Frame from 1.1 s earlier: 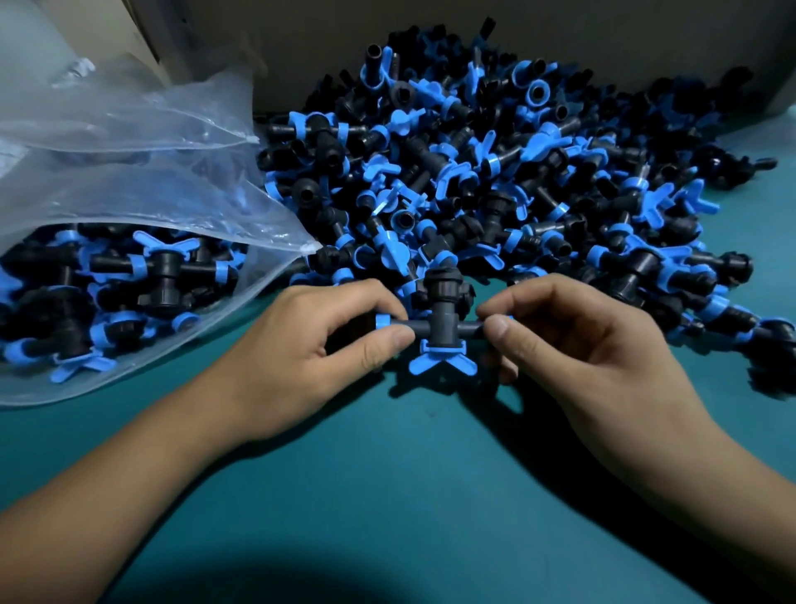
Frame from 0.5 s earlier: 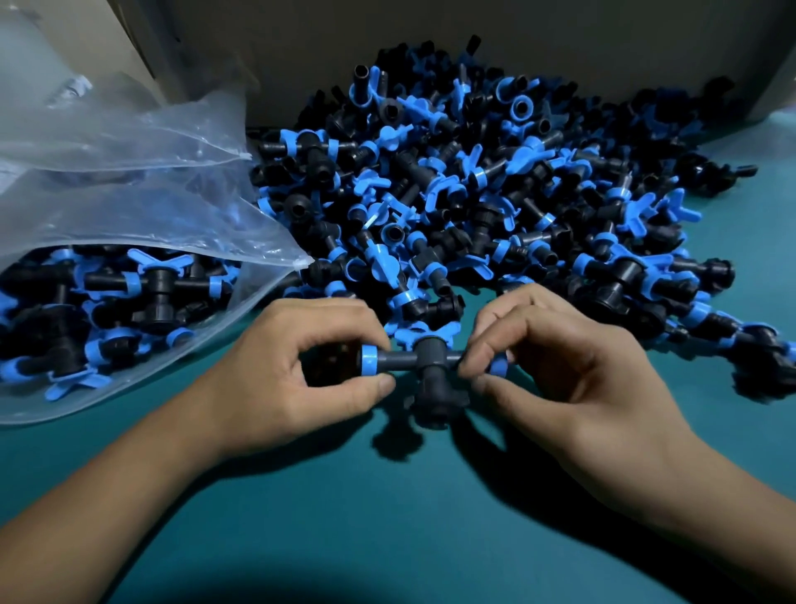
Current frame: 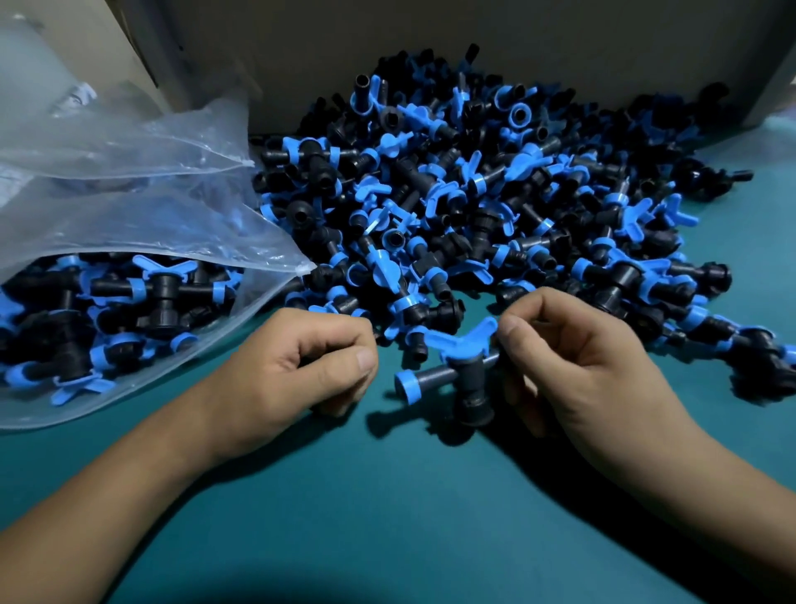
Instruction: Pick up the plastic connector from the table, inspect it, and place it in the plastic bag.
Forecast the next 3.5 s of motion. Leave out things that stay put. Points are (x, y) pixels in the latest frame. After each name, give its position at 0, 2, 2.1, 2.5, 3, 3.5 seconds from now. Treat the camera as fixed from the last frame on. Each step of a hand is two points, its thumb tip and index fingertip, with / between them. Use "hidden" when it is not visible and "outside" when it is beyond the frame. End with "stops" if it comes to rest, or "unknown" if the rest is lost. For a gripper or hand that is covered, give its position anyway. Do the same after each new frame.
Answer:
black and blue plastic connector: (468, 372) hidden (194, 316) (206, 338) (250, 369) (231, 372)
clear plastic bag: (127, 255) (127, 255) (153, 228) (129, 234) (140, 254) (140, 254)
right hand: (503, 316)/(511, 351) (503, 326)/(476, 375) (499, 327)/(476, 378) (493, 332)/(468, 380) (493, 333)/(468, 376) (492, 319)/(470, 373)

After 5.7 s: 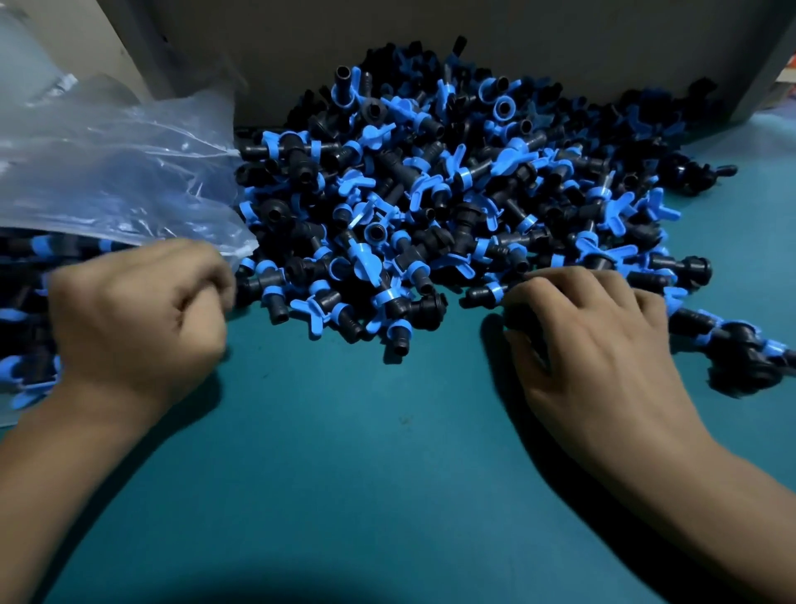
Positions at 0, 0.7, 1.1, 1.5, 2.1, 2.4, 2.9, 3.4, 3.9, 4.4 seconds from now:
black and blue plastic connector: (597, 271) (537, 313) (490, 377) (491, 363) (408, 311) (403, 313) (433, 356) (424, 345) (412, 339) (411, 323)
clear plastic bag: (112, 224) (82, 244) stops
left hand: (194, 278)/(223, 309) (356, 345)/(381, 295) (347, 355)/(388, 320) (452, 377)/(454, 335) (374, 311)/(372, 311) (363, 314)/(364, 310) (410, 389)/(410, 331) (409, 380)/(407, 329) (370, 312)/(362, 327) (374, 344)/(357, 333)
right hand: (515, 342)/(519, 320) (508, 316)/(509, 289) (488, 304)/(489, 336) (472, 305)/(455, 342) (469, 316)/(465, 330) (467, 318)/(464, 332) (477, 323)/(478, 321) (468, 333)/(469, 315) (465, 314)/(461, 323) (451, 355)/(458, 340)

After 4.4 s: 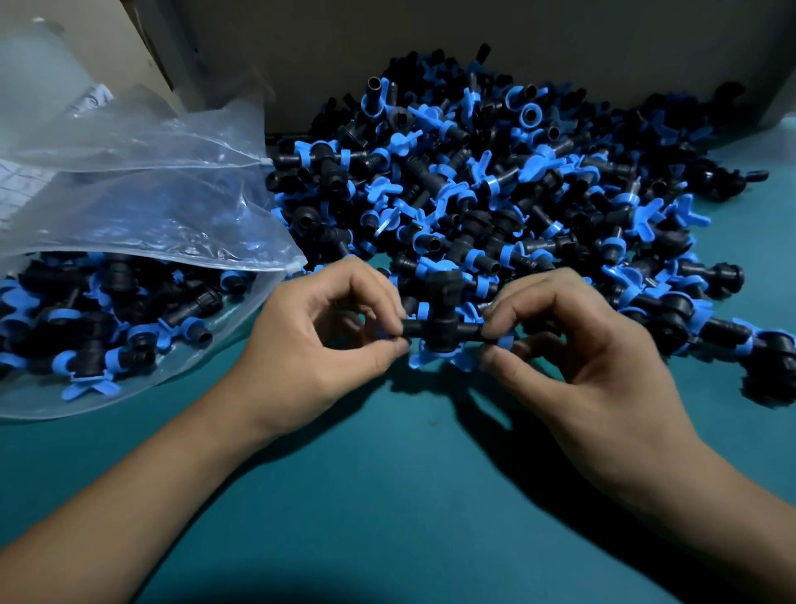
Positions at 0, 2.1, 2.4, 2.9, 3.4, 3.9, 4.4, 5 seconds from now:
clear plastic bag: (132, 250) hidden hidden hidden (187, 246) stops

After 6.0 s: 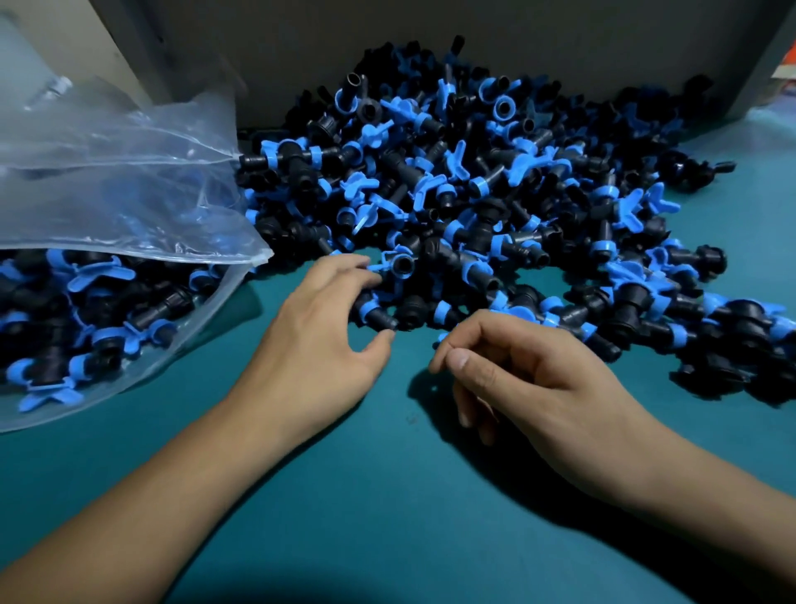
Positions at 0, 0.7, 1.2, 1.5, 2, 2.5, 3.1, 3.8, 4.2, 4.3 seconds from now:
black and blue plastic connector: (408, 311) (438, 321) (435, 330) (435, 328) (454, 355) (437, 323) (439, 318) (446, 312) (461, 330) (456, 334)
left hand: (387, 332)/(376, 280) (419, 315)/(431, 303) (429, 339)/(442, 308) (436, 352)/(442, 311) (443, 355)/(431, 359) (397, 314)/(386, 335) (380, 295)/(358, 374) (394, 340)/(398, 302) (405, 332)/(405, 354) (403, 329)/(401, 370)
right hand: (457, 355)/(444, 377) (461, 348)/(473, 318) (456, 356)/(459, 308) (471, 333)/(480, 330) (488, 320)/(487, 321) (483, 328)/(481, 305) (504, 297)/(496, 314) (488, 351)/(500, 346) (508, 303)/(500, 262) (510, 300)/(504, 259)

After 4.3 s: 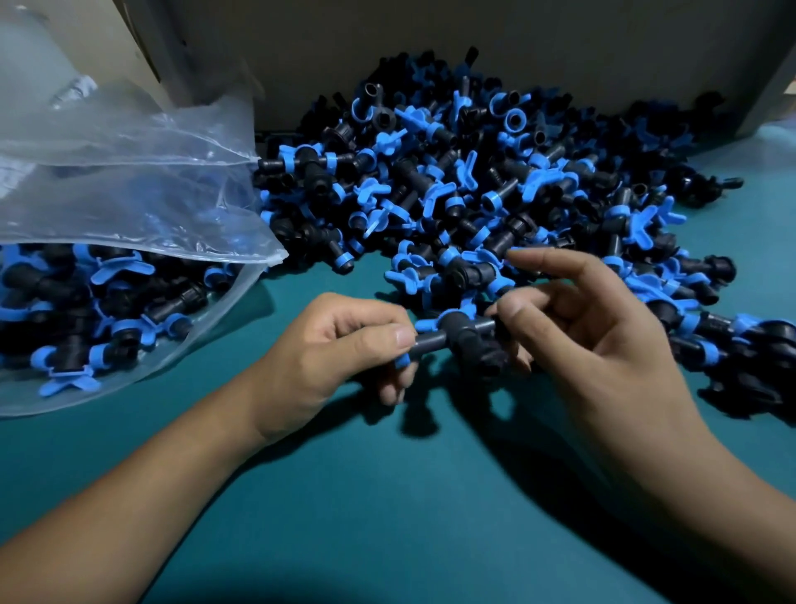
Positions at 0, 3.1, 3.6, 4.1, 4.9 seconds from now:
black and blue plastic connector: (460, 336) hidden hidden (136, 299) (136, 299)
black and blue plastic connector: hidden hidden (531, 322) (517, 325) (447, 319)
clear plastic bag: (124, 245) hidden hidden (144, 231) (144, 231)
right hand: (513, 306)/(510, 267) (489, 357)/(473, 356) (508, 338)/(514, 288) (487, 349)/(508, 318) (464, 358)/(458, 318)

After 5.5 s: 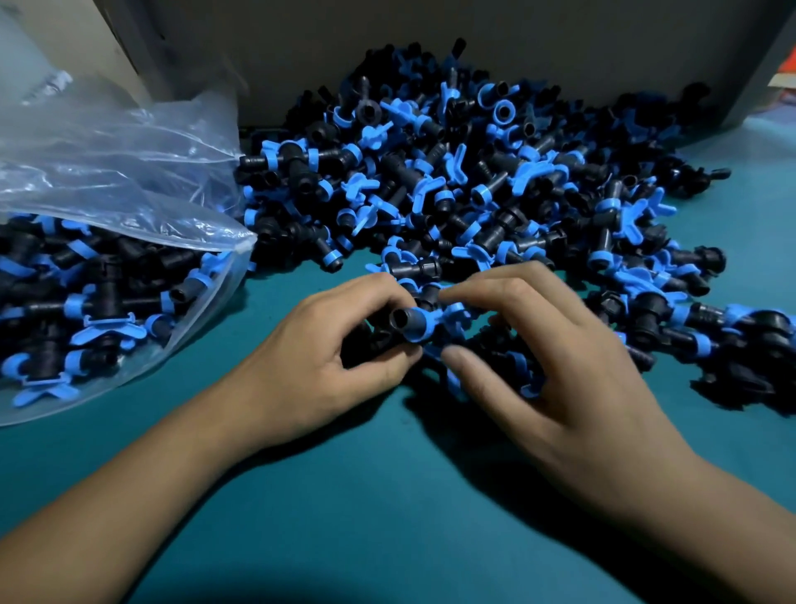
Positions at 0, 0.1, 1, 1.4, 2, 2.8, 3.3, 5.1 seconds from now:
black and blue plastic connector: (420, 325) (416, 323) (433, 317) (436, 332) (436, 323) (446, 344) (452, 355) hidden
left hand: (414, 348)/(410, 329) (420, 345)/(415, 329) (394, 324)/(385, 306) (385, 303)/(369, 335) (397, 364)/(365, 351) (397, 321)/(394, 338) (413, 360)/(409, 385) unknown
right hand: (452, 352)/(447, 304) (446, 360)/(441, 302) (471, 327)/(483, 309) (493, 301)/(500, 298) (502, 360)/(516, 358) (491, 318)/(493, 300) (498, 311)/(512, 298) (476, 345)/(474, 332)

